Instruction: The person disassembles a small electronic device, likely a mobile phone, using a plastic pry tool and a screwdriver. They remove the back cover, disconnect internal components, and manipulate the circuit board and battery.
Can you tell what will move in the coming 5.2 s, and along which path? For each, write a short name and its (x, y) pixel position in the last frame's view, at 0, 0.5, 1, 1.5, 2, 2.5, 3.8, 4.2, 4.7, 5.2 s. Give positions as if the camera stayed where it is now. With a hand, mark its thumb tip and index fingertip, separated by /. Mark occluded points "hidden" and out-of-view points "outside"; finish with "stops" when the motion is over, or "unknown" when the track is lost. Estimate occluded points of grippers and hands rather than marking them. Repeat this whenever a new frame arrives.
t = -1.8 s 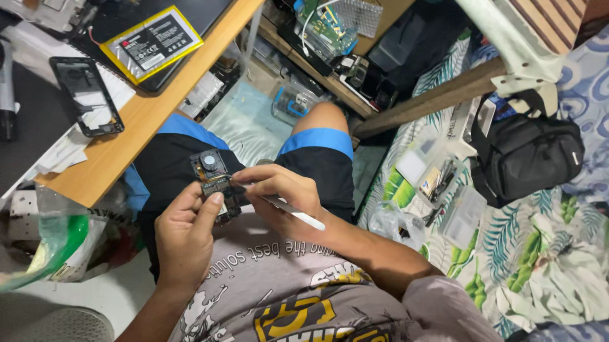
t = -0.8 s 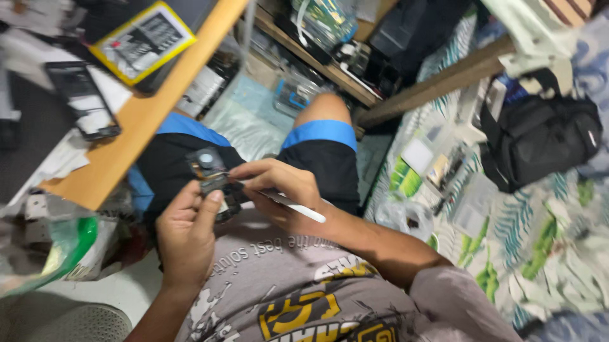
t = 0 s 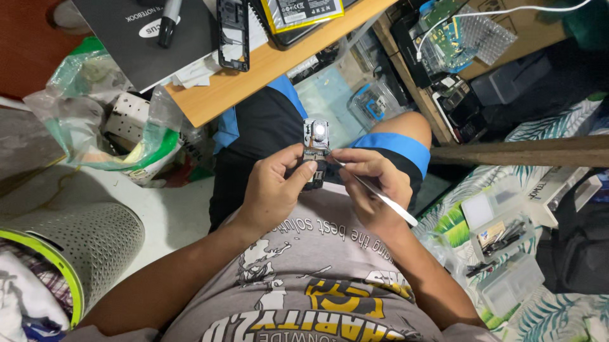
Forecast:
metal tweezers: (378, 193) (383, 183) (379, 194) (375, 193) (372, 192) (371, 197) (367, 201) (380, 172) (348, 161) (348, 147)
right hand: (342, 170)/(354, 170) (346, 167)/(353, 164) (342, 170)/(352, 167) (338, 169)/(349, 167) (338, 170)/(349, 169) (340, 172)/(351, 171) (340, 172)/(347, 171) (350, 159)/(355, 159) (325, 162)/(328, 136) (323, 156)/(322, 150)

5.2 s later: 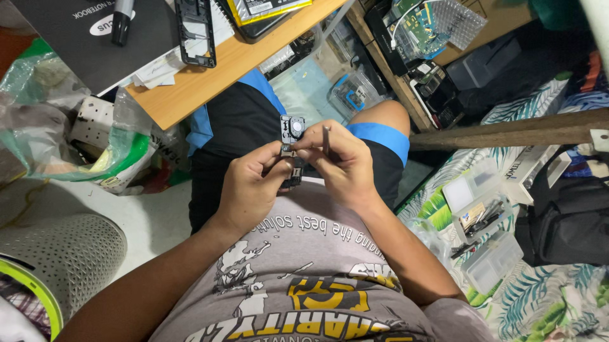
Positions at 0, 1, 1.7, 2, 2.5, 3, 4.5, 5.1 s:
blue phone circuit board: (294, 165) (290, 159) (291, 157) (291, 155) (297, 165) (293, 155) (311, 128) (324, 104)
metal tweezers: (326, 143) (350, 133) (313, 153) (309, 162) (315, 143) (323, 132) (338, 107) (365, 97)
black phone module with round speaker: (293, 128) (286, 126) (286, 123) (291, 124) (291, 127) (286, 118) (288, 98) (294, 76)
left hand: (293, 162)/(301, 155) (288, 158)/(297, 153) (287, 157)/(288, 148) (287, 157)/(284, 153) (292, 161)/(296, 149) (291, 154)/(293, 143) (290, 116)/(294, 103) (294, 94)/(297, 82)
right hand: (301, 154)/(300, 147) (319, 147)/(317, 142) (301, 155)/(300, 136) (309, 152)/(300, 141) (303, 147)/(306, 134) (302, 145)/(311, 138) (325, 123)/(324, 118) (354, 101)/(351, 123)

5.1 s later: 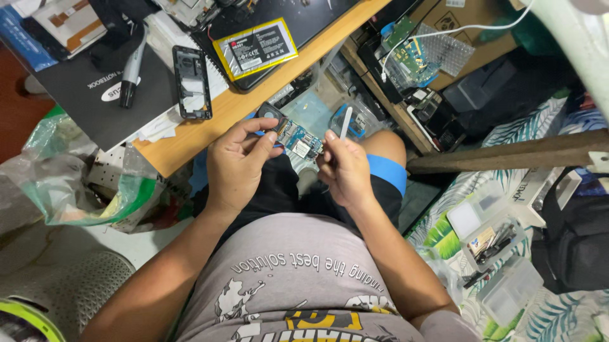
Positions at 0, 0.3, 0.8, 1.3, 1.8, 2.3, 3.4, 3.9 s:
blue phone circuit board: (301, 142) (299, 120) (293, 75) (291, 68) (289, 67) (293, 68) (288, 56) (289, 55)
metal tweezers: (344, 130) (348, 153) (332, 148) (357, 115) (341, 95) (336, 106) (317, 91) (321, 89)
black phone module with round speaker: (271, 118) (269, 98) (265, 53) (263, 49) (259, 53) (263, 51) (256, 50) (256, 51)
left hand: (272, 134)/(274, 123) (271, 115)/(273, 102) (271, 72)/(272, 61) (271, 68)/(271, 57) (267, 69)/(264, 54) (270, 71)/(267, 57) (267, 66)/(261, 65) (267, 67)/(261, 65)
right hand: (333, 135)/(332, 155) (352, 133)/(344, 158) (327, 148)/(320, 144) (344, 109)/(338, 101) (329, 84)/(321, 81) (321, 96)/(316, 87) (305, 81)/(301, 73) (307, 76)/(302, 69)

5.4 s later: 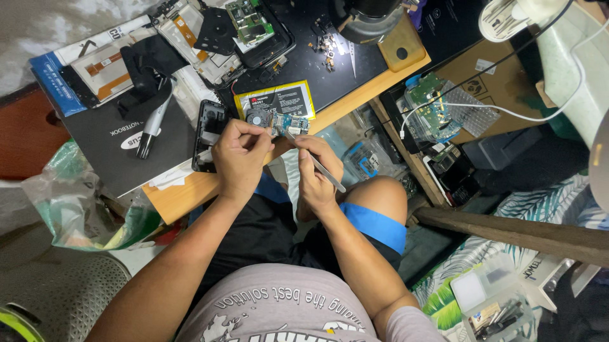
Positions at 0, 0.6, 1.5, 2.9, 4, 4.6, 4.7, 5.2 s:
blue phone circuit board: (290, 124) (292, 125) (293, 126) (295, 126) (282, 211) (278, 208) (278, 208) (279, 213)
metal tweezers: (317, 163) (318, 165) (317, 165) (320, 162) (318, 217) (314, 220) (314, 219) (320, 224)
black phone module with round speaker: (258, 119) (260, 120) (260, 118) (263, 119) (270, 177) (268, 186) (272, 186) (265, 188)
left hand: (269, 132)/(261, 133) (272, 131)/(263, 133) (273, 130)/(263, 132) (273, 132)/(265, 133) (259, 197)/(264, 178) (268, 225)/(252, 182) (269, 224)/(257, 189) (270, 228)/(263, 197)
right hand: (302, 150)/(299, 142) (302, 150)/(300, 142) (302, 150)/(301, 141) (308, 145)/(305, 138) (287, 224)/(288, 218) (284, 224)/(285, 220) (283, 224)/(285, 219) (290, 226)/(292, 211)

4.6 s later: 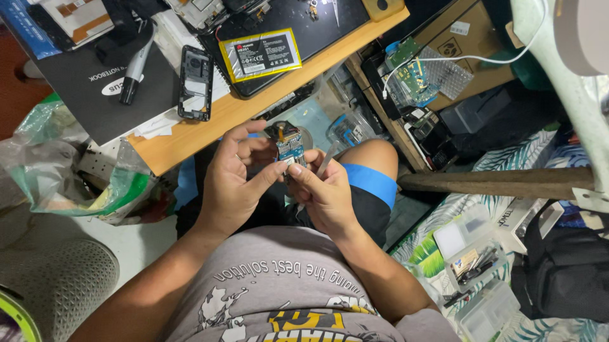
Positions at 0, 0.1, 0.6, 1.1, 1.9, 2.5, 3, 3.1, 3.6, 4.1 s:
blue phone circuit board: (291, 152) (290, 153) (292, 156) (297, 160) (284, 170) (293, 162) (344, 162) (336, 155) (320, 167) (298, 162)
metal tweezers: (325, 163) (325, 163) (331, 167) (330, 165) (320, 172) (320, 183) (377, 165) (369, 166) (353, 164) (335, 161)
black phone module with round speaker: (281, 130) (284, 131) (277, 131) (291, 143) (266, 150) (270, 147) (233, 192) (233, 208) (65, 159) hidden
left hand: (283, 167)/(266, 125) (283, 166)/(271, 132) (286, 168)/(277, 137) (285, 169)/(268, 168) (279, 165)/(279, 146) (286, 143)/(289, 142) (236, 172)/(243, 175) (236, 194)/(243, 196) (89, 157)/(71, 149) (181, 198)/(165, 171)
right hand: (297, 168)/(297, 166) (295, 169)/(297, 166) (302, 170)/(303, 157) (306, 170)/(310, 158) (294, 178)/(288, 171) (302, 169)/(301, 161) (348, 153)/(346, 149) (342, 156)/(341, 153) (324, 164)/(323, 159) (311, 154)/(297, 155)

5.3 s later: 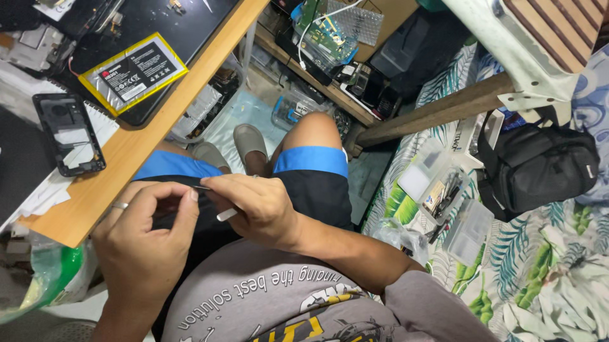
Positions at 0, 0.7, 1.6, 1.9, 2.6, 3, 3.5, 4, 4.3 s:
blue phone circuit board: (207, 189) (224, 203) (209, 182) (201, 185) (194, 193) (187, 199) (188, 200) (202, 192) (188, 189)
metal tweezers: (230, 213) hidden (243, 166) (239, 169) (240, 173) (225, 197) (224, 198) (239, 184) (228, 205)
left hand: (189, 192)/(181, 194) (195, 224)/(190, 225) (51, 297)/(17, 268) (159, 203)/(154, 182) (173, 196)/(165, 181) (166, 198)/(154, 203) (170, 201)/(157, 206) (155, 201)/(148, 193) (181, 194)/(193, 190)
right hand: (211, 196)/(208, 181) (236, 195)/(214, 174) (223, 174)/(207, 171) (215, 178)/(201, 177) (217, 185)/(202, 179) (202, 196)/(187, 183) (202, 199)/(191, 188) (216, 189)/(204, 179) (207, 193)/(192, 181)

